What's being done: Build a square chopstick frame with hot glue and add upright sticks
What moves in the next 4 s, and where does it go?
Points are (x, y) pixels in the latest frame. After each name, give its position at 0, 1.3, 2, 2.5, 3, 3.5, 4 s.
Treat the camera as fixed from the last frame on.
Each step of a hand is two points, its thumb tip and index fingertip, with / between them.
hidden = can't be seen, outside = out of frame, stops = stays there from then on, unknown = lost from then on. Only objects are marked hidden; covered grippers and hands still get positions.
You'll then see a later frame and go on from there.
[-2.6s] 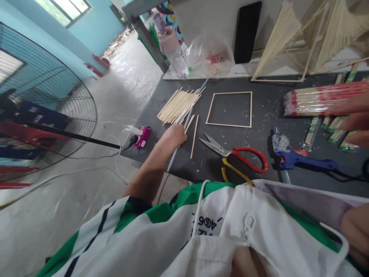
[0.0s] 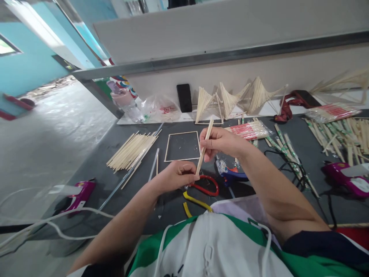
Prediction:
wooden chopstick: (204, 147) (209, 137) (203, 145) (160, 149) (187, 135) (210, 135) (168, 122)
wooden chopstick: (206, 148) (212, 137) (205, 145) (162, 149) (188, 136) (211, 136) (216, 135)
blue hot glue gun: (228, 174) (228, 174) (228, 174) (228, 174) (228, 174) (228, 176) (239, 142)
left hand: (200, 178)/(194, 183) (197, 166)/(199, 166) (199, 162)/(198, 166) (166, 154)/(162, 158) (183, 142)/(181, 144) (205, 139)/(204, 142) (175, 131)/(173, 130)
right hand: (195, 149)/(203, 145) (201, 132)/(209, 132) (191, 145)/(201, 141) (202, 145)/(206, 143) (234, 159)/(235, 160) (247, 182)/(234, 172) (232, 153)/(233, 148)

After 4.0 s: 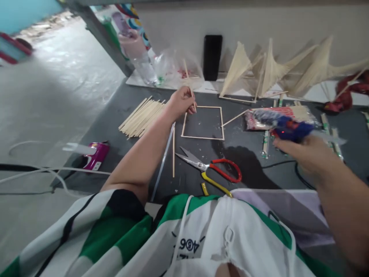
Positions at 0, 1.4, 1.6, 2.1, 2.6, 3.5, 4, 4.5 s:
wooden chopstick: (190, 86) (173, 87) (178, 90) (177, 87) (175, 85) (173, 86) (173, 86) (175, 88)
blue hot glue gun: (288, 128) (206, 84) (207, 93) (203, 102) (202, 101) stops
left hand: (196, 100)/(194, 97) (185, 96)/(186, 99) (186, 99)/(187, 101) (185, 99)/(187, 101) (184, 97)/(185, 100) (182, 97)/(183, 96) (182, 96)/(183, 96) (184, 99)/(185, 99)
right hand: (269, 139)/(271, 134) (198, 98)/(201, 100) (200, 105)/(205, 104) (198, 113)/(202, 114) (197, 113)/(200, 112) (196, 112)/(200, 114) stops

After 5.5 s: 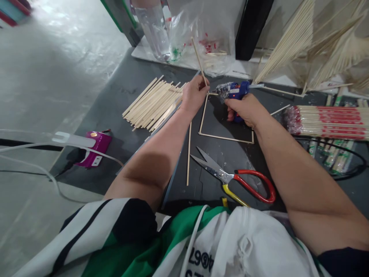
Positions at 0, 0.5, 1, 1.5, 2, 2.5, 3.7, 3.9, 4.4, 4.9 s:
blue hot glue gun: (235, 91) (237, 90) (236, 90) (235, 91) (231, 94) (229, 93) (229, 92) (232, 92) (251, 80) (240, 87)
right hand: (223, 102)/(228, 105) (223, 103)/(227, 102) (223, 102)/(227, 101) (222, 103)/(226, 102) (221, 107)/(225, 109) (220, 107)/(225, 107) (220, 107)/(225, 106) (220, 107)/(225, 107) (235, 95)/(240, 95) (224, 103)/(231, 99)

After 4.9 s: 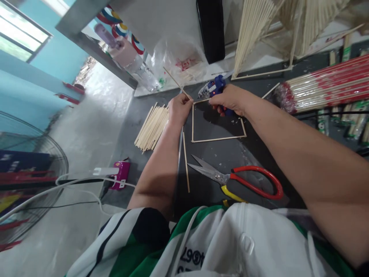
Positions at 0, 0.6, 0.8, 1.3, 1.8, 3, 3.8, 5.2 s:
blue hot glue gun: (214, 88) (208, 92) (209, 92) (209, 93) (209, 93) (205, 98) (212, 91) (211, 93)
right hand: (207, 106)/(211, 101) (202, 109)/(205, 104) (204, 110)/(206, 105) (205, 110)/(206, 106) (203, 109)/(206, 106) (205, 112)/(207, 113) (207, 107)/(210, 104) (208, 109)/(209, 106)

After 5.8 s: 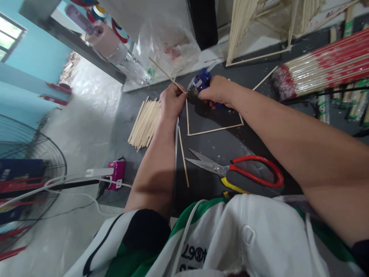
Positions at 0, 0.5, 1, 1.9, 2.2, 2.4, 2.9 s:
blue hot glue gun: (201, 82) (200, 82) (200, 84) (199, 86) (200, 85) (211, 68) (208, 76)
right hand: (200, 100)/(199, 98) (203, 99)/(200, 100) (203, 102)/(201, 100) (201, 103)/(200, 101) (205, 99)/(205, 99) (211, 89)/(212, 91) (208, 96)/(208, 94)

